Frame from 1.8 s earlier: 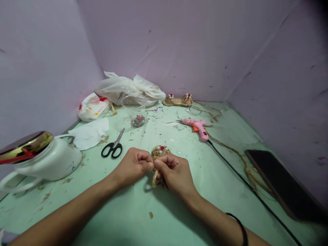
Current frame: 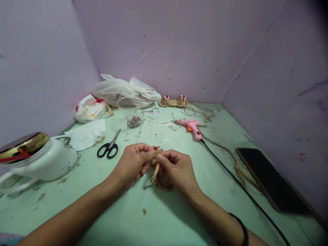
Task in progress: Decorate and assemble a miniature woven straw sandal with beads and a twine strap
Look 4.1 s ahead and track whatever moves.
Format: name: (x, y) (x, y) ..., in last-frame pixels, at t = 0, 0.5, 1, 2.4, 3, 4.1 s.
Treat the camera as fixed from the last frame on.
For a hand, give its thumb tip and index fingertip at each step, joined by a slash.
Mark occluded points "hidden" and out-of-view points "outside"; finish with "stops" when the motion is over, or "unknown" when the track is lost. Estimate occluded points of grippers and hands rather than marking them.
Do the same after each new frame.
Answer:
left hand: (157, 153)/(153, 157) (158, 150)/(152, 154) (156, 150)/(151, 153) (158, 155)/(157, 158) (161, 154)/(155, 158) (161, 153)/(171, 148)
right hand: (156, 155)/(156, 160) (162, 149)/(160, 156) (174, 146)/(172, 148) (165, 152)/(168, 157) (161, 157)/(161, 161) (158, 164)/(159, 162)

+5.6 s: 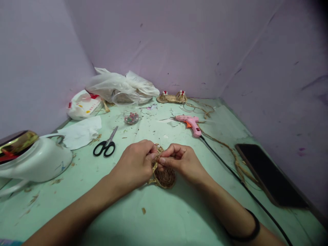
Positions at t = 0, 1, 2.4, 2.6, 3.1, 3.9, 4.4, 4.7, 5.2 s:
left hand: (153, 155)/(152, 163) (160, 154)/(162, 154) (148, 154)/(152, 156) (148, 155)/(151, 158) (148, 155)/(151, 161) (154, 159)/(159, 158) (155, 154)/(164, 151) (158, 157)/(170, 158) (159, 166)/(166, 171)
right hand: (158, 161)/(165, 160) (163, 158)/(165, 163) (166, 159)/(166, 161) (167, 155)/(166, 162) (169, 156)/(169, 167) (158, 159)/(162, 160) (160, 160)/(164, 161) (160, 160)/(165, 160) (162, 163)/(168, 162)

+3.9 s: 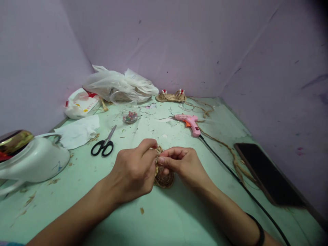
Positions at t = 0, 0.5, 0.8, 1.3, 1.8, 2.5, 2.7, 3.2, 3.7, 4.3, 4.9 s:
left hand: (153, 159)/(158, 158) (154, 154)/(162, 151) (157, 157)/(169, 158) (157, 166)/(164, 171) (157, 154)/(160, 159) (154, 155)/(162, 160) (151, 157)/(157, 161) (154, 157)/(159, 160) (151, 152)/(154, 158) (138, 147)/(143, 150) (129, 127)/(135, 128)
right hand: (157, 159)/(161, 160) (159, 160)/(162, 161) (158, 160)/(163, 160) (161, 163)/(167, 162) (163, 161)/(165, 168) (163, 160)/(160, 165) (162, 161)/(159, 166) (162, 161)/(160, 166) (163, 161)/(160, 164) (169, 160)/(163, 164) (186, 136)/(172, 139)

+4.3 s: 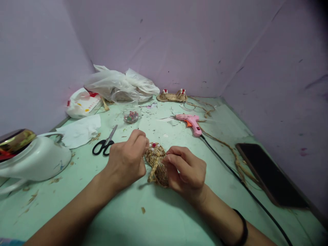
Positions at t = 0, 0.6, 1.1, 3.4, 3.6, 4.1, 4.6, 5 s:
black-handled scissors: (107, 141) (107, 141) (105, 140) (175, 196) (180, 190) (164, 207) (169, 197) (174, 189)
left hand: (139, 147)/(144, 149) (130, 127)/(136, 127) (111, 146)/(107, 147) (189, 216)/(180, 199) (191, 212)/(185, 200) (179, 226)/(170, 198) unknown
right hand: (170, 160)/(165, 164) (187, 136)/(174, 138) (189, 132)/(184, 137) (181, 163)/(181, 175) (181, 160)/(185, 175) (178, 163)/(175, 144) (177, 160)/(171, 158) (183, 164)/(175, 164)

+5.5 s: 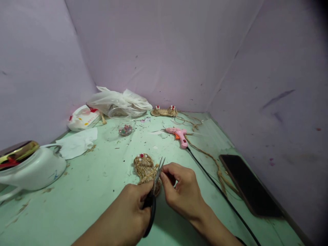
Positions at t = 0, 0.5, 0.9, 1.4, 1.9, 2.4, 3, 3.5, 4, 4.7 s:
miniature woven straw sandal with braided strap: (147, 174) (146, 173) (147, 174) (147, 174) (147, 174) (147, 171) (146, 165) (144, 167) (146, 167) (147, 169)
black-handled scissors: (153, 189) (152, 188) (145, 195) (101, 146) stops
left hand: (155, 209)/(163, 209) (152, 210)/(159, 208) (142, 206)/(146, 191) (97, 144)/(99, 152) (140, 168)/(133, 181) (142, 173)/(136, 186) (138, 187)/(146, 180) (148, 177)/(145, 185) (146, 179)/(151, 177) (145, 177)/(150, 176)
right hand: (164, 175)/(160, 181) (164, 175)/(161, 182) (176, 163)/(174, 168) (181, 157)/(178, 153) (169, 177)/(162, 177) (157, 169)/(161, 168) (157, 171)/(158, 165) (155, 177)/(152, 172) (157, 176)/(155, 173) (157, 167)/(159, 171)

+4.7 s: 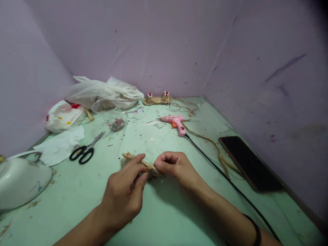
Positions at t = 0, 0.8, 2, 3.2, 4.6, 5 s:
miniature woven straw sandal with braided strap: (144, 166) (145, 165) (148, 166) (148, 162) (150, 158) (149, 159)
left hand: (143, 175)/(148, 173) (146, 172)/(150, 171) (144, 186)/(143, 190) (136, 178)/(139, 182) (154, 164)/(159, 161) (151, 170)/(150, 163)
right hand: (155, 162)/(158, 166) (203, 136)/(203, 139) (167, 159)/(161, 159) (160, 170)/(160, 170) (164, 169)/(160, 168) (165, 169)/(161, 167)

